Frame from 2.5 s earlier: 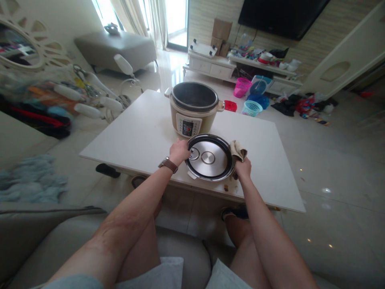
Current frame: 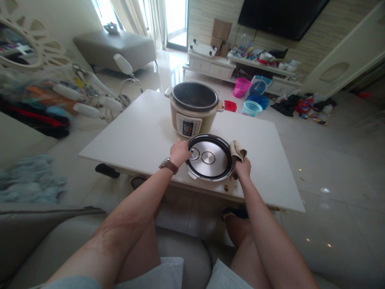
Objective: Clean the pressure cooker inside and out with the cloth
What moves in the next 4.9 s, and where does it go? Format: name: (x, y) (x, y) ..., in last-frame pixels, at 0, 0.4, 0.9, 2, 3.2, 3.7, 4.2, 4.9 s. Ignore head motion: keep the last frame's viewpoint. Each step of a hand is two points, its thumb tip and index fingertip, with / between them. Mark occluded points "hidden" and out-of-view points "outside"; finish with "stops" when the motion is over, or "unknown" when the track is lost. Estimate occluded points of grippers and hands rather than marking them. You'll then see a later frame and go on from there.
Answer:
left hand: (188, 152)/(187, 150) (188, 152)/(188, 150) (188, 152)/(188, 150) (187, 152)/(189, 151) (187, 152)/(189, 151) (187, 153)/(189, 152) (187, 152)/(186, 140) (192, 151)/(189, 145)

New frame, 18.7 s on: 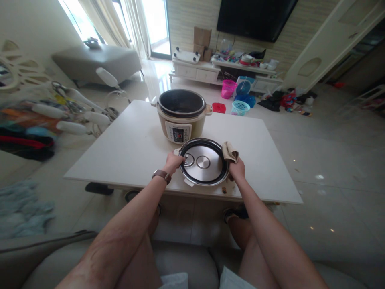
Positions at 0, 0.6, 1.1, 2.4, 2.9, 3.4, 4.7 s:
beige patterned cloth: (230, 153) (230, 153) (230, 153) (230, 152) (230, 153) (230, 153) (242, 153)
right hand: (229, 158)/(229, 156) (229, 158)/(229, 155) (229, 158)/(229, 156) (229, 158)/(229, 155) (228, 159)/(229, 155) (229, 158)/(229, 155) (243, 155)/(243, 153)

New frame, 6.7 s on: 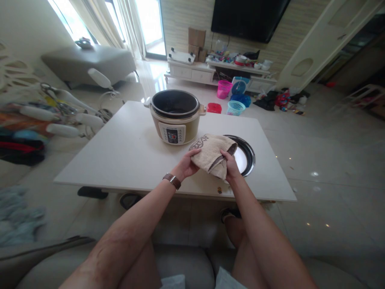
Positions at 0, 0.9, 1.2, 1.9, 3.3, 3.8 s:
round metal pressure cooker lid: (239, 157) (230, 157) (236, 153) (245, 141) (238, 128) hidden
beige patterned cloth: (212, 153) (193, 139) (188, 139) (184, 143) (156, 143) (153, 143)
left hand: (201, 150)/(207, 147) (183, 140)/(185, 134) (179, 140)/(180, 134) (178, 143)/(178, 137) (148, 139)/(148, 136) (143, 138)/(145, 136)
right hand: (219, 150)/(218, 147) (243, 166)/(244, 166) (246, 165)/(249, 163) (244, 147)/(242, 146) unknown

